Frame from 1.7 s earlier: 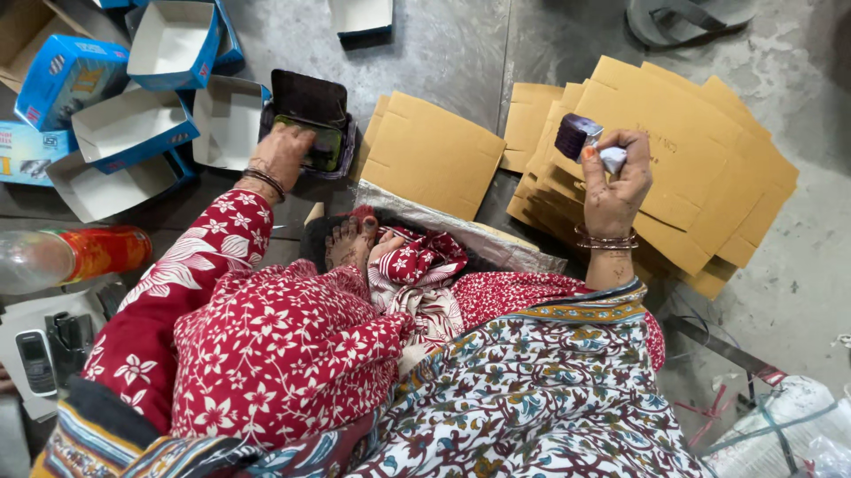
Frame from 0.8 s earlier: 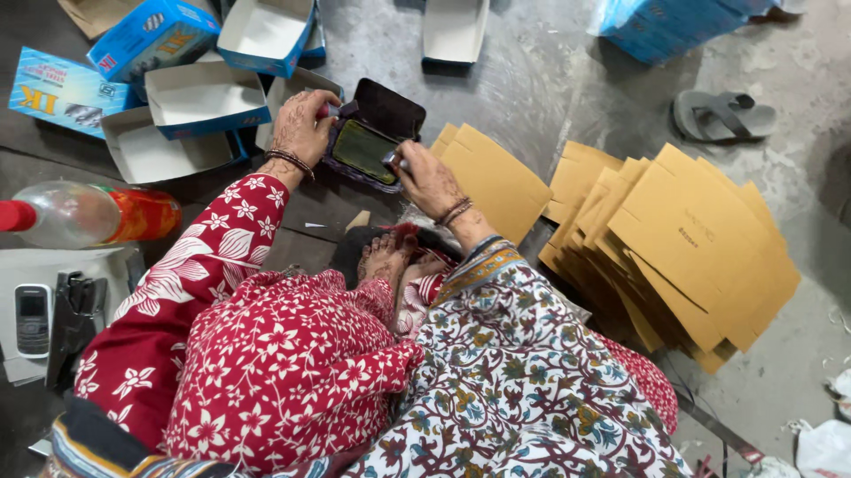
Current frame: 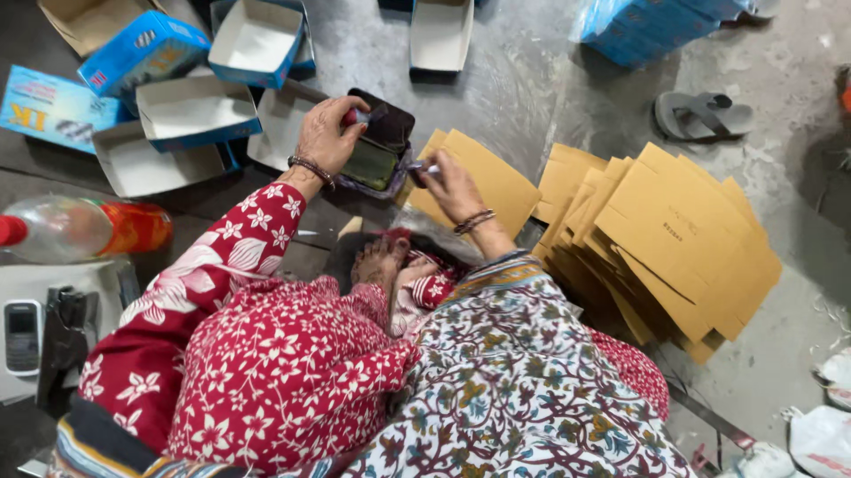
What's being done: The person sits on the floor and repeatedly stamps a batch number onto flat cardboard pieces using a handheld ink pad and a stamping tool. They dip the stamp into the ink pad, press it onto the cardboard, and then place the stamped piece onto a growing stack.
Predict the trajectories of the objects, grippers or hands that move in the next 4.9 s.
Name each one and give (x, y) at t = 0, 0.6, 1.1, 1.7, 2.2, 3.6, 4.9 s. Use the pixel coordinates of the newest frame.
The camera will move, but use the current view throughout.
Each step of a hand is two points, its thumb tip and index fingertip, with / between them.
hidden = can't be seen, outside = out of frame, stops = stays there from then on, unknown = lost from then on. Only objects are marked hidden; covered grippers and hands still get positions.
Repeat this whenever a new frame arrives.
red-handled narrow stamp: (363, 116) (411, 153) (447, 182) (448, 213) (425, 140) (503, 126) (398, 174)
white-handled number stamp: (422, 167) (462, 206) (521, 234) (506, 241) (501, 232) (636, 231) (452, 217)
flat brown cardboard piece: (479, 186) (479, 186) (479, 186) (479, 186) (480, 201) (602, 192) (711, 250)
left hand: (364, 129)/(363, 113) (407, 165)/(411, 151) (445, 182)/(452, 173) (433, 216)/(444, 208) (430, 143)/(415, 131) (493, 113)/(494, 116) (398, 178)/(388, 162)
right hand: (417, 171)/(425, 160) (455, 209)/(453, 201) (517, 237)/(526, 226) (504, 249)/(512, 239) (495, 223)/(504, 217) (633, 238)/(646, 238) (453, 231)/(449, 220)

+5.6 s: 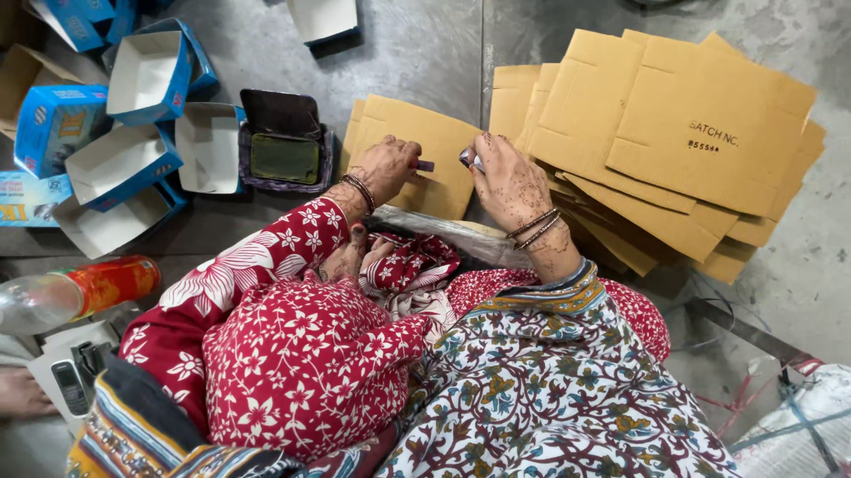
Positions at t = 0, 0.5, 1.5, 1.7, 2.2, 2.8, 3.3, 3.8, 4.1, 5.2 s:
red-handled narrow stamp: (419, 165) (423, 182) (370, 141) (368, 139) (348, 83) (390, 100) (350, 135) (350, 133) (400, 152) (381, 123)
white-handled number stamp: (472, 158) (470, 157) (453, 170) (450, 167) (462, 140) (553, 132) (414, 186) (416, 177) (456, 154) (462, 194)
flat brown cardboard piece: (416, 157) (416, 157) (420, 158) (418, 157) (419, 113) (658, 133) stops
left hand: (408, 168)/(411, 161) (404, 192)/(416, 175) (374, 137)/(360, 136) (368, 133)/(359, 134) (331, 75)/(338, 82) (386, 97)/(379, 100) (351, 136)/(336, 132) (353, 134)/(338, 129) (397, 161)/(390, 147) (385, 137)/(369, 127)
right hand: (474, 169)/(477, 154) (472, 168)/(475, 153) (443, 161)/(451, 154) (444, 159)/(452, 152) (468, 147)/(477, 135) (553, 137)/(568, 125) (420, 194)/(417, 185) (420, 195)/(409, 183) (459, 166)/(463, 152) (458, 195)/(460, 180)

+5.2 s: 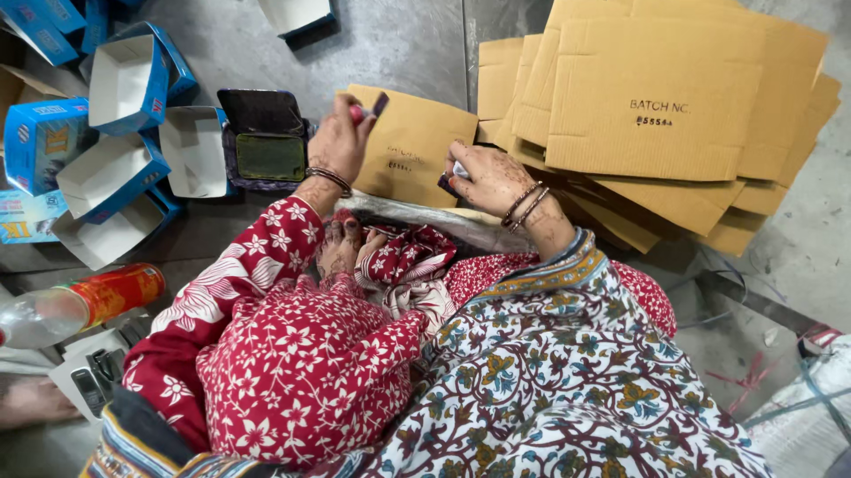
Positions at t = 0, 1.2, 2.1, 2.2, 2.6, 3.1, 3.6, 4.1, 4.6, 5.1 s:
red-handled narrow stamp: (368, 110) (350, 141) outside outside (397, 48) (279, 147) (298, 160) (277, 130) (412, 157) (414, 155)
white-handled number stamp: (455, 178) (433, 162) (435, 187) (433, 188) (432, 189) (449, 178) (460, 169) (454, 187) (460, 202) (456, 196)
flat brown cardboard piece: (407, 146) (409, 145) outside outside (654, 82) stops
left hand: (374, 124)/(357, 115) (355, 131)/(338, 138) outside outside (397, 45)/(394, 41) (277, 151)/(274, 143) (297, 164)/(288, 154) (279, 131)/(267, 120) (398, 159)/(404, 149) (405, 155)/(409, 139)
right hand: (451, 179)/(452, 163) (427, 160)/(436, 149) (434, 188)/(434, 175) (429, 192)/(428, 180) (435, 192)/(432, 183) (447, 182)/(448, 167) (460, 176)/(465, 162) (458, 192)/(461, 181) (462, 204)/(465, 196) (457, 200)/(461, 188)

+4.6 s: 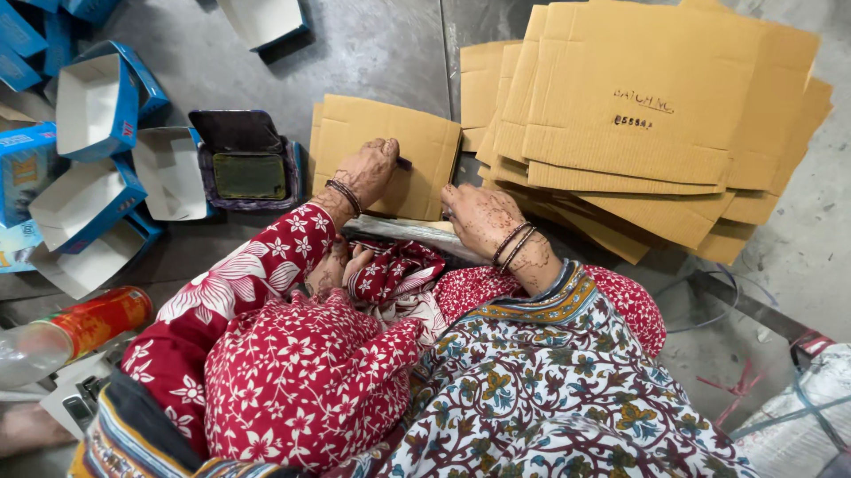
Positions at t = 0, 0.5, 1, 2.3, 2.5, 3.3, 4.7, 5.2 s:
red-handled narrow stamp: (399, 162) (401, 160) (315, 141) (355, 171) (353, 164) (351, 170) (336, 174) (334, 177)
white-handled number stamp: (448, 210) (444, 204) (399, 165) (432, 160) (433, 155) (431, 145) (388, 174) (401, 165)
flat brown cardboard piece: (388, 155) (388, 155) (388, 155) (387, 146) (388, 145) (395, 147) (662, 100) (662, 100)
left hand: (385, 165)/(390, 154) (391, 160)/(395, 143) (322, 142)/(301, 136) (352, 151)/(333, 138) (351, 143)/(331, 137) (350, 149)/(328, 143) (338, 171)/(325, 164) (329, 169)/(318, 163)
right hand: (450, 212)/(453, 204) (445, 207)/(449, 195) (404, 175)/(404, 161) (422, 145)/(433, 141) (426, 143)/(434, 140) (424, 134)/(435, 130) (396, 180)/(391, 173) (405, 185)/(394, 173)

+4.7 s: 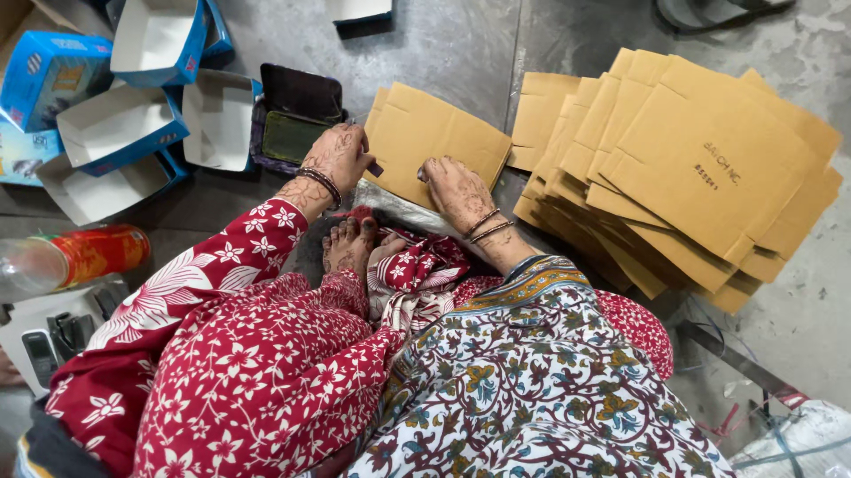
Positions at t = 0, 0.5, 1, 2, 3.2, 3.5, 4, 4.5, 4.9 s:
red-handled narrow stamp: (370, 163) (367, 166) (414, 158) (427, 145) (376, 123) (373, 125) (337, 92) (477, 88) (419, 160)
white-handled number stamp: (424, 174) (435, 169) (506, 153) (497, 156) (473, 152) (483, 151) (475, 142) (824, 151) (583, 143)
flat brown cardboard piece: (439, 145) (439, 145) (439, 145) (439, 145) (442, 152) (442, 152) (436, 133) (691, 178) (691, 178)
left hand: (372, 161)/(361, 152) (364, 157)/(355, 148) (415, 155)/(405, 137) (433, 149)/(420, 131) (388, 126)/(368, 113) (386, 127)/(367, 113) (347, 84)/(336, 80) (486, 99)/(474, 85) (427, 163)/(411, 151)
right hand: (430, 182)/(428, 174) (435, 189)/(427, 175) (507, 167)/(515, 152) (498, 163)/(509, 153) (469, 146)/(479, 141) (478, 143)/(490, 139) (473, 146)/(482, 140) (797, 160)/(829, 152) (581, 157)/(596, 138)

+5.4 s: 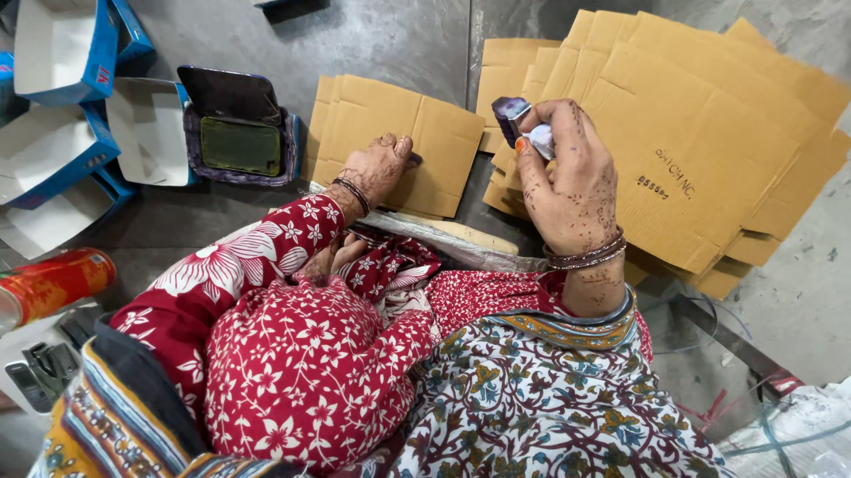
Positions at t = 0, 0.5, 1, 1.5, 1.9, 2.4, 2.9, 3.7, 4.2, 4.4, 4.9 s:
red-handled narrow stamp: (411, 158) (414, 147) (329, 114) (321, 120) (342, 111) (363, 127) (353, 125) (455, 63) (346, 116) (331, 124) (342, 123)
white-handled number stamp: (523, 127) (480, 134) (397, 163) (394, 152) (451, 126) (450, 134) (447, 128) (848, 148) (389, 164) (397, 159) (391, 148)
flat brown cardboard piece: (403, 143) (403, 143) (403, 143) (403, 143) (403, 141) (401, 137) (400, 137) (697, 174) stops
left hand: (408, 164)/(402, 153) (410, 133)/(409, 128) (337, 114)/(316, 107) (329, 123)/(307, 109) (345, 99)/(346, 124) (374, 120)/(353, 126) (362, 115)/(343, 125) (457, 57)/(454, 76) (357, 122)/(331, 122) (341, 130)/(315, 133) (345, 126)/(328, 122)
right hand: (525, 144)/(533, 124) (483, 150)/(490, 132) (402, 174)/(401, 160) (399, 169)/(387, 152) (448, 112)/(458, 109) (445, 120)/(456, 116) (444, 121)/(454, 119) (832, 152)/outside (397, 173)/(392, 163) (399, 174)/(392, 163) (396, 159)/(394, 148)

